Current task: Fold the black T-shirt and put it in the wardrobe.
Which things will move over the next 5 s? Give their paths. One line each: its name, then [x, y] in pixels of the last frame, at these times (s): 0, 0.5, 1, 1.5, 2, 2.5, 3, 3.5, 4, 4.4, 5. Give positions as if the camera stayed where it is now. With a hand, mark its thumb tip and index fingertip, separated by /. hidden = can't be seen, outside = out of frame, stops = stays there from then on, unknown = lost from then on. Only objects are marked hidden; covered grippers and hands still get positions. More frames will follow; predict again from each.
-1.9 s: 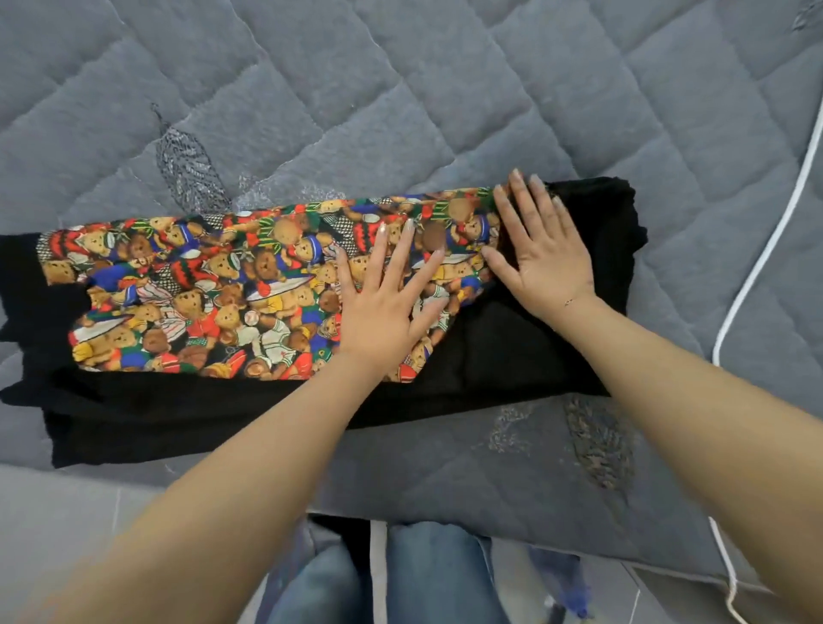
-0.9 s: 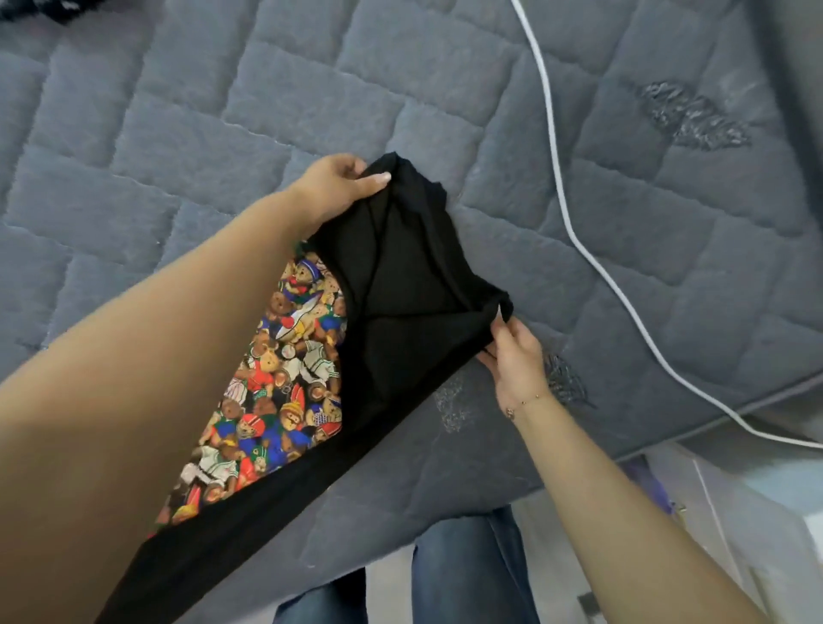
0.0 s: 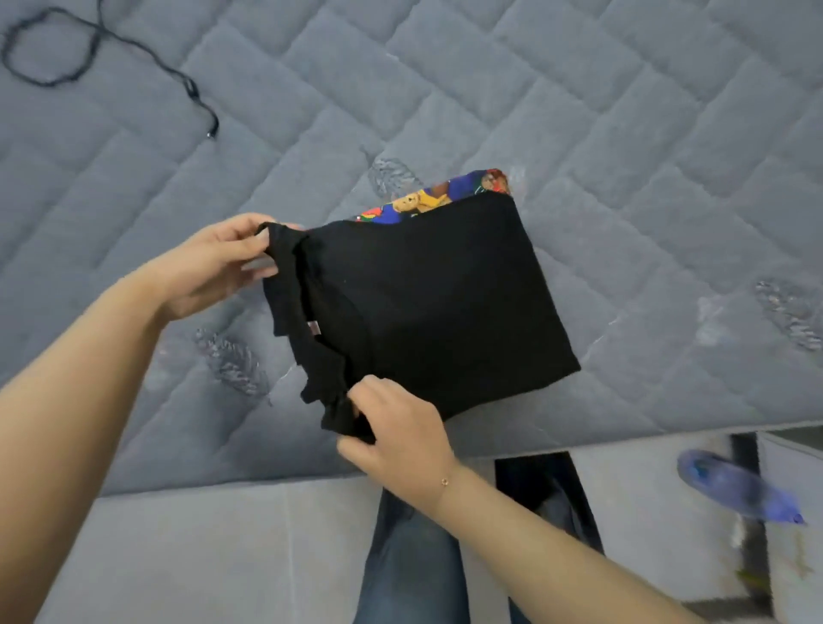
black T-shirt with teddy bear print: [431, 309] [383, 327] [381, 337] [386, 343] [326, 472] hidden hidden hidden hidden hidden hidden
left hand: [271, 240]/[291, 232] [227, 331]/[221, 323] [288, 451]/[305, 457] [343, 421]/[377, 420] [305, 552]/[311, 539] unknown
right hand: [348, 433]/[361, 423] [360, 399]/[336, 395] [290, 267]/[304, 265] [300, 294]/[300, 286] [259, 431]/[290, 401] unknown

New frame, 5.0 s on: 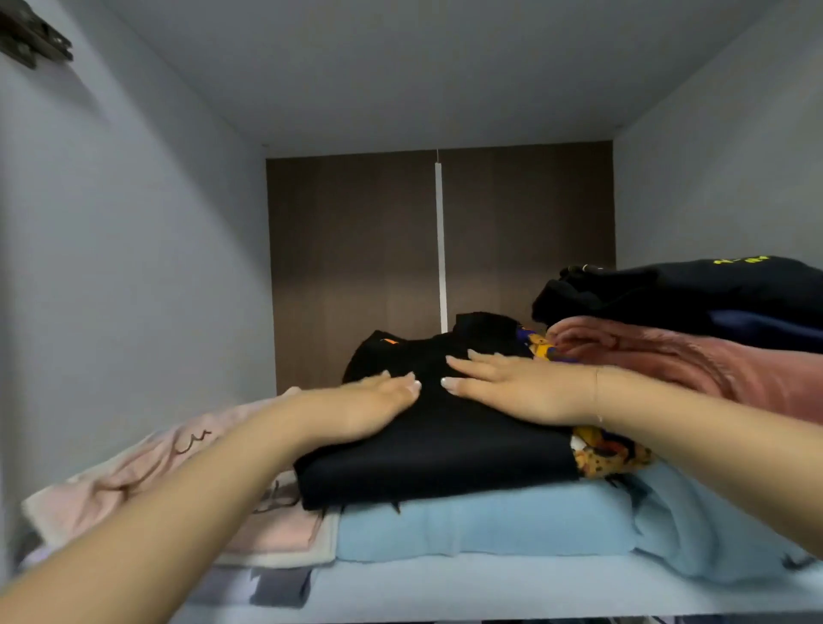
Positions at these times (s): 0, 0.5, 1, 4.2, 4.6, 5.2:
black T-shirt with teddy bear print: [450, 431] [462, 451] stops
stack of folded pink, white and lilac clothes: [180, 495] [180, 495] [205, 502] [472, 371] [471, 374] [471, 378]
left hand: [413, 379]/[409, 366] outside/[279, 506] [206, 602]/[236, 531] [381, 366]/[398, 359] [464, 325]/[443, 328] [434, 363]/[428, 365]
right hand: [441, 380]/[442, 356] [421, 430]/[397, 414] [343, 585]/[316, 592] [533, 347]/[531, 356] unknown

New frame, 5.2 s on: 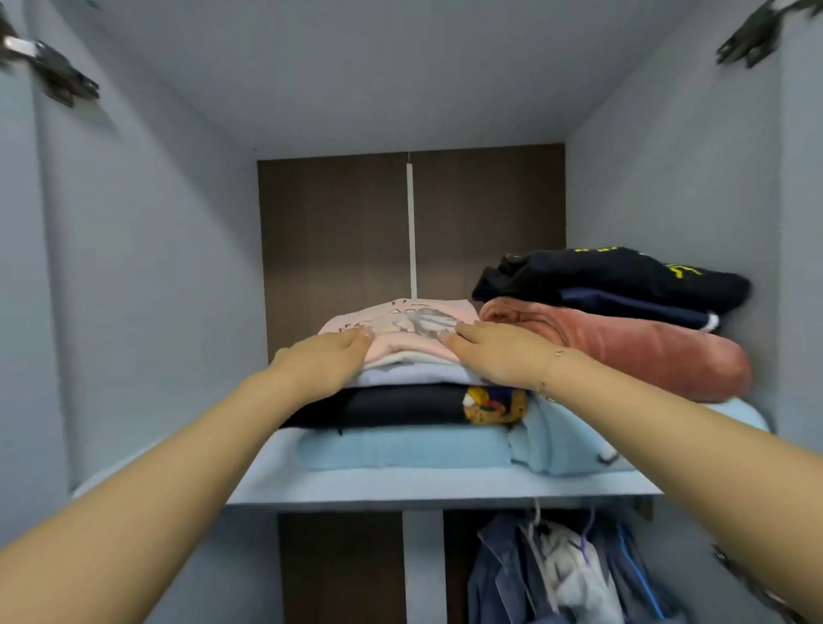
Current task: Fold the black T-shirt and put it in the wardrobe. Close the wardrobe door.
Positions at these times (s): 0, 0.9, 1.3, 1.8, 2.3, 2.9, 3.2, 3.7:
grey wardrobe door with black handle: [804, 296] [804, 296] outside [788, 523] [660, 455] [660, 455] [660, 455] [636, 402]
plain grey wardrobe door: [26, 309] [26, 309] [26, 309] [26, 309] [26, 309] outside [49, 530] [235, 402]

